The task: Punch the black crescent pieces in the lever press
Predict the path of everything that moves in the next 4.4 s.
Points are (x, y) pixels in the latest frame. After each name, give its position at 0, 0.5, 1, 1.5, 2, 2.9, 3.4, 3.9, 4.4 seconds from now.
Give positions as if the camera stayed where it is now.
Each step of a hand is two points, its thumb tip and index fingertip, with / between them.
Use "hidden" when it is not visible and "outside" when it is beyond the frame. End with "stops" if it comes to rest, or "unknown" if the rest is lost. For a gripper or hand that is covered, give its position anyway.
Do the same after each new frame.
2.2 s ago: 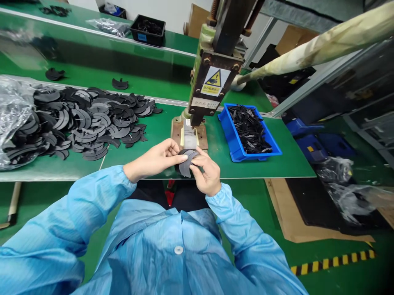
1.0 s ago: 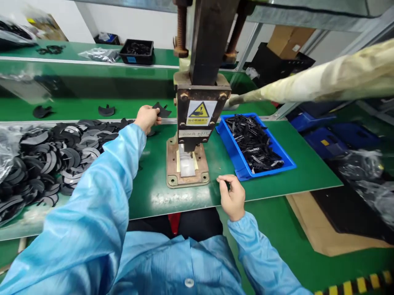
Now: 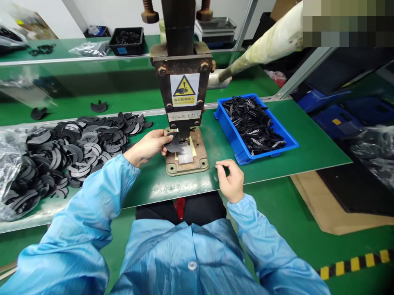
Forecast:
black crescent assembly: (174, 143) (163, 128) (153, 109) (153, 99) (144, 102) stops
small black strip: hidden hidden hidden hidden hidden (271, 122) (225, 162) (220, 171) (204, 175)
left hand: (176, 137)/(168, 140) (161, 121)/(157, 123) (153, 105)/(148, 104) (155, 97)/(149, 97) (156, 164)/(157, 170) (159, 167)/(158, 176) (161, 168)/(159, 178) (166, 174)/(165, 180) (164, 175)/(163, 175)
right hand: (219, 167)/(217, 165) (219, 167)/(217, 165) (219, 167)/(217, 165) (219, 166)/(216, 165) (252, 151)/(248, 147) (273, 126)/(271, 121) (232, 166)/(226, 160) (226, 174)/(220, 168) (209, 178)/(203, 171)

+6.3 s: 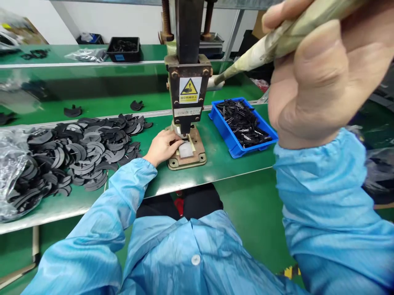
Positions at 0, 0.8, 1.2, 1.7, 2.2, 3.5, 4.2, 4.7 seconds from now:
black crescent piece: hidden hidden hidden (156, 145) (159, 147) (179, 144) stops
left hand: (182, 142)/(181, 143) (156, 134)/(156, 128) (149, 128)/(152, 123) (149, 154)/(156, 147) (158, 149)/(160, 143) (183, 135)/(174, 140) (184, 140)/(179, 140) (183, 138)/(178, 140)

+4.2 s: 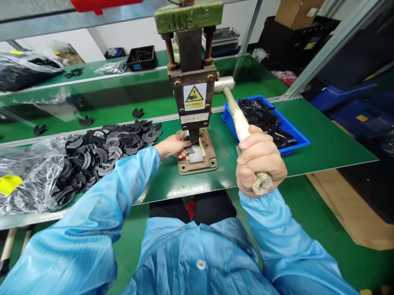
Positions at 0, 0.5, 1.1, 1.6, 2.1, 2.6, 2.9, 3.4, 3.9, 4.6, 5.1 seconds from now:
tape-wrapped press lever: (241, 125) (240, 124) (237, 120) (238, 122) (237, 123) (237, 124) (237, 123) (238, 123) (252, 100) (296, 28) (296, 28)
black crescent piece: (190, 149) (189, 149) (190, 145) (190, 145) (190, 145) (190, 145) (190, 145) (190, 145) (189, 144) (182, 178) (178, 185)
black crescent piece: hidden hidden (143, 159) (141, 161) (161, 146) (181, 143) (182, 143) (183, 144) (182, 145) (173, 177) (170, 184)
left hand: (193, 144)/(189, 145) (192, 142)/(187, 145) (142, 154)/(144, 150) (145, 164)/(143, 161) (164, 146)/(161, 148) (187, 142)/(181, 144) (187, 141)/(181, 143) (189, 143)/(181, 144) (189, 143)/(181, 144) (183, 172)/(174, 175) (182, 176)/(171, 181)

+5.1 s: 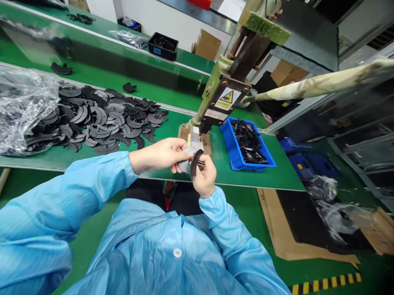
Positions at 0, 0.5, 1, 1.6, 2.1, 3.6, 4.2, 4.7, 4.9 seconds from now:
black crescent piece: (186, 160) (186, 162) (195, 165) (183, 128) (179, 97) stops
small black strip: hidden hidden hidden hidden hidden (269, 147) (194, 173) (196, 169) (192, 142)
left hand: (202, 155)/(186, 158) (192, 150)/(185, 149) (198, 157)/(182, 163) (183, 125)/(175, 130) (183, 100)/(181, 102) (171, 160)/(167, 166) (189, 177)/(192, 172) (189, 169)/(192, 167) (187, 144)/(187, 143)
right hand: (192, 163)/(192, 160) (193, 165)/(191, 159) (194, 167)/(192, 164) (221, 161)/(223, 154) (226, 163)/(225, 159) (268, 142)/(269, 146) (199, 173)/(194, 168) (204, 171)/(201, 164) (259, 144)/(260, 131)

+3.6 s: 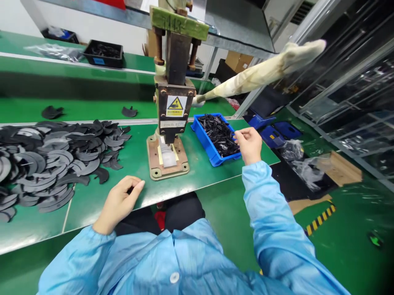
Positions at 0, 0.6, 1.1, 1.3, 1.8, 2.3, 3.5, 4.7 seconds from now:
tape-wrapped press lever: (259, 75) (259, 75) (259, 75) (259, 75) (219, 115) (207, 130) (210, 131) (213, 132)
small black strip: (236, 136) (168, 191) (170, 186) (159, 155) (166, 148) hidden hidden hidden
black crescent piece: (102, 174) (102, 174) (102, 174) (102, 174) hidden hidden (138, 145) (161, 153)
left hand: (141, 183)/(139, 191) (163, 198)/(166, 191) (161, 189)/(164, 186) (154, 160)/(155, 158) (159, 151)/(164, 150) (143, 154)/(148, 149) (136, 148)/(139, 143) (168, 148)/(159, 147)
right hand: (234, 132)/(236, 134) (173, 190)/(168, 184) (179, 185)/(174, 178) (219, 144)/(218, 128) (244, 135)/(232, 124) (211, 166)/(213, 167) stops

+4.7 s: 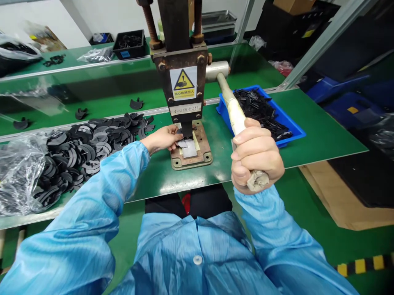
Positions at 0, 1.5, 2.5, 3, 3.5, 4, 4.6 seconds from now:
black crescent piece: hidden (147, 137) (157, 140) (169, 136) (175, 137) stops
left hand: (188, 138)/(179, 137) (181, 140)/(179, 142) (159, 142)/(161, 140) (174, 136)/(167, 139) (181, 136)/(173, 140) stops

